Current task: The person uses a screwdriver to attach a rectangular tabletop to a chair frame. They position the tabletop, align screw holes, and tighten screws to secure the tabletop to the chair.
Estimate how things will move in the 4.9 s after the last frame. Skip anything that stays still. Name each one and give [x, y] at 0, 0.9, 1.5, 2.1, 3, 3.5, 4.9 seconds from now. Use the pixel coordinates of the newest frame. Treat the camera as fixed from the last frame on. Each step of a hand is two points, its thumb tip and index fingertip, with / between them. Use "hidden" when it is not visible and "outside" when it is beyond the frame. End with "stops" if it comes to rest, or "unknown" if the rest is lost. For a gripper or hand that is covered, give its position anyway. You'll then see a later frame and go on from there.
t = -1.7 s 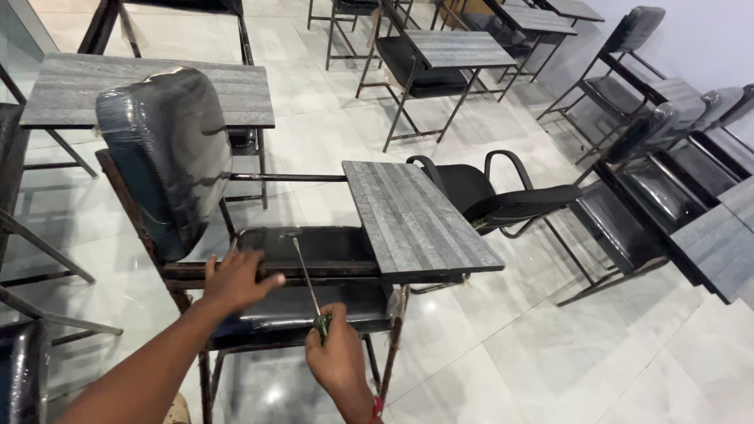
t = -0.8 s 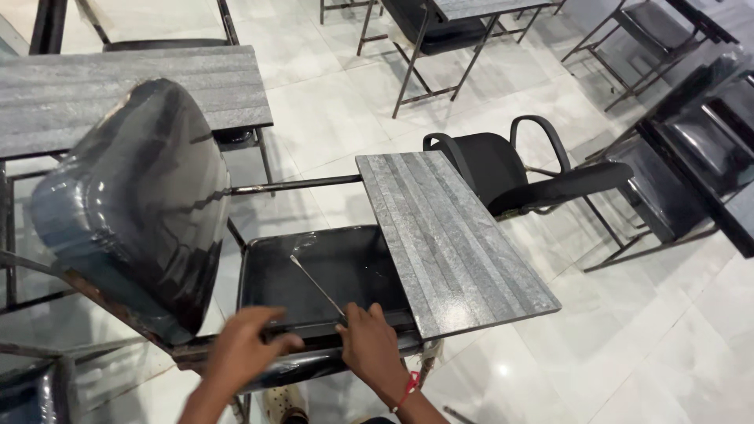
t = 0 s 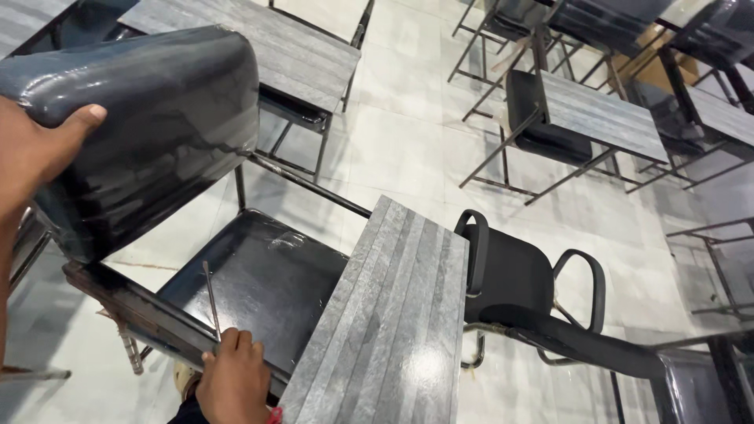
green-handled screwdriver: [216, 324] [215, 311] [227, 350] [200, 338] [250, 356] [263, 346] outside
black padded metal-frame chair: [247, 271] [255, 298] [251, 283] [249, 303] [279, 308] [292, 307] [298, 300]
gray rectangular tabletop: [389, 324] [348, 362] [326, 328] [335, 380] [406, 371] [411, 374] [409, 357]
left hand: [99, 111]/[65, 104] [144, 194]/[24, 137] [161, 190]/[33, 134] [143, 154]/[7, 90] [199, 315]/[181, 250] [203, 334]/[219, 294] [206, 317]/[225, 279]
right hand: [209, 359]/[229, 342] [197, 323]/[214, 334] [225, 349]/[229, 320] [204, 341]/[210, 317] [252, 359]/[254, 338] [262, 353]/[264, 332] outside

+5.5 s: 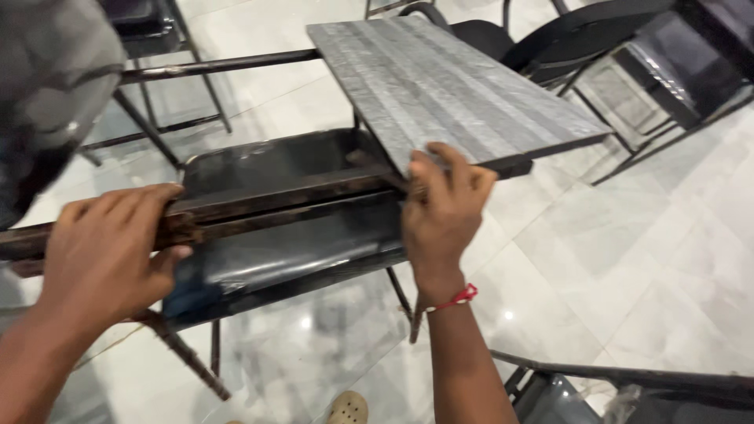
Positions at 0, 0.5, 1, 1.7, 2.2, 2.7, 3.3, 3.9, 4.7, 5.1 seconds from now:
green-handled screwdriver: [403, 186] [379, 194] [398, 195] [451, 183] [447, 149] [449, 162] [442, 172] [444, 177] [426, 190] [420, 226]
black padded metal-frame chair: [283, 206] [268, 205] [279, 211] [285, 204] [296, 216] [313, 192] [302, 190] [285, 159] [255, 181] [207, 198]
gray rectangular tabletop: [442, 92] [430, 81] [454, 81] [450, 82] [444, 75] [450, 76] [437, 59] [442, 67] [430, 83] [415, 114]
left hand: [184, 255]/[170, 191] [155, 240]/[124, 189] [175, 259]/[144, 201] [191, 251]/[157, 194] [385, 68]/[358, 118] [411, 103]/[391, 106] [413, 105]/[375, 113] [416, 106]/[387, 109] [42, 150]/outside outside
right hand: [409, 161]/[415, 153] [382, 171]/[383, 138] [398, 159]/[405, 140] [444, 133]/[460, 164] [441, 122]/[478, 141] [446, 131]/[482, 128] [440, 140]/[468, 140] [443, 143]/[474, 148] [423, 173]/[454, 183] [417, 212]/[454, 229]

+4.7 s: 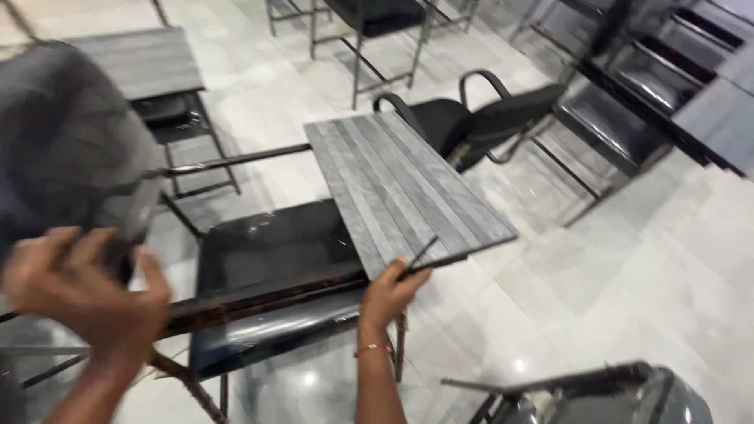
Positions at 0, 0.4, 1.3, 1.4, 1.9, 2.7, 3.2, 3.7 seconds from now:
green-handled screwdriver: [406, 271] [406, 299] [40, 220] [49, 222] outside outside outside outside
black padded metal-frame chair: [271, 271] [235, 289] [194, 307] [199, 309] [208, 353] [135, 330] [122, 318] [159, 292]
gray rectangular tabletop: [403, 188] [385, 219] [345, 232] [356, 234] [357, 243] [281, 253] [271, 281] [302, 305]
left hand: [134, 267]/[101, 252] [36, 203]/outside [114, 248]/[26, 257] [111, 256]/[22, 263] outside/[48, 388] outside/[32, 339] [16, 307]/[51, 309] [19, 288]/outside
right hand: [401, 258]/[431, 263] [402, 288]/[437, 301] [6, 222]/outside [14, 228]/[14, 212] outside outside outside outside

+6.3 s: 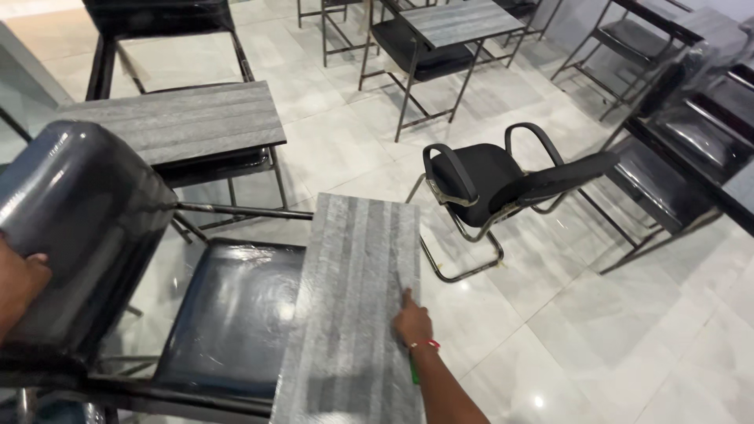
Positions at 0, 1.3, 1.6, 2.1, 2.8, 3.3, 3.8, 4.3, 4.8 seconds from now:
green-handled screwdriver: [408, 324] [409, 305] [410, 299] [397, 265] [383, 270] [367, 252] [378, 230] [376, 232] [400, 265]
black padded metal-frame chair: [224, 312] [231, 299] [225, 306] [218, 342] stops
gray rectangular tabletop: [353, 312] [361, 304] [363, 301] [372, 313] [372, 313] [372, 313] [372, 313] [329, 362] [325, 402]
left hand: [93, 263]/[31, 223] [360, 302]/[331, 253] [362, 303]/[329, 252] [386, 318]/[350, 267] [376, 318]/[339, 267] [339, 328]/[303, 284] [364, 307]/[328, 327] [379, 343]/[349, 309] [376, 409]/[354, 363]
right hand: [401, 313]/[409, 283] [393, 287]/[419, 270] [396, 282]/[419, 264] [404, 266]/[387, 243] [392, 270]/[368, 245] [377, 250]/[355, 238] [367, 228]/[352, 214] [362, 234]/[345, 221] [386, 269]/[383, 264]

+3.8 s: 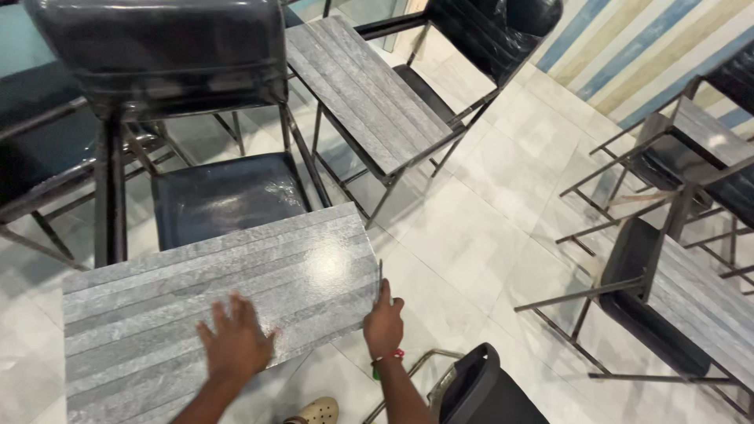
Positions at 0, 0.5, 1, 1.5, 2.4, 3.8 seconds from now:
green-handled screwdriver: [379, 318] [379, 317] [344, 362] [309, 379] outside hidden
gray rectangular tabletop: [224, 312] [212, 318] [166, 328] [129, 312] outside outside
left hand: [276, 333]/[243, 299] [226, 368]/[260, 314] [146, 392]/[200, 345] [107, 411]/[121, 348] outside unknown
right hand: [376, 303]/[386, 279] [369, 301]/[378, 276] [330, 345]/[339, 340] [278, 361]/[297, 355] outside unknown

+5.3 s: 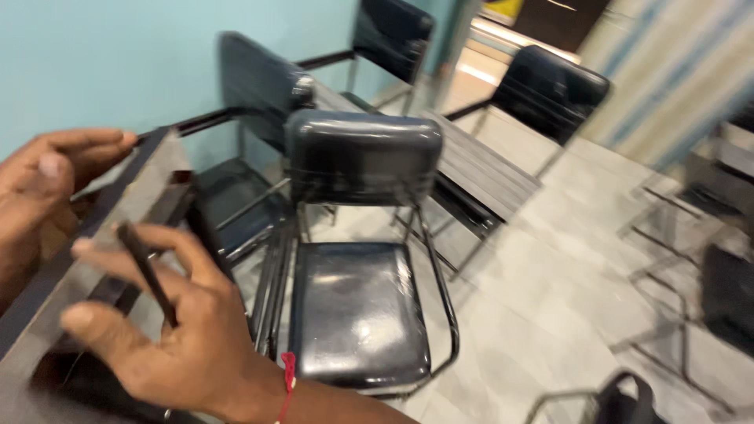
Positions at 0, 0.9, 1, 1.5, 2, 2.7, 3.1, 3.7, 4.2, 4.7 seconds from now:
green-handled screwdriver: [167, 312] [164, 338] [162, 346] [217, 308] [218, 321] [336, 367] [403, 377] [455, 422] [458, 423] [428, 366]
gray rectangular tabletop: [106, 294] [154, 255] [148, 259] [136, 310] [156, 324] [252, 355] [281, 351] [313, 365] stops
left hand: [56, 156]/[110, 146] [189, 160]/[208, 124] [166, 153]/[173, 117] [58, 314]/[71, 230] [140, 350]/[99, 281] [281, 376]/[289, 308] [352, 392]/[368, 331] outside/[430, 380] [419, 423]/[436, 386] [383, 372]/[376, 350]
right hand: [78, 332]/[87, 273] [124, 353]/[119, 321] [123, 367]/[113, 320] [153, 318]/[154, 254] [155, 324]/[165, 276] [289, 354]/[305, 330] [373, 346]/[380, 358] [434, 393]/[437, 412] [440, 395]/[442, 417] [417, 353]/[417, 358]

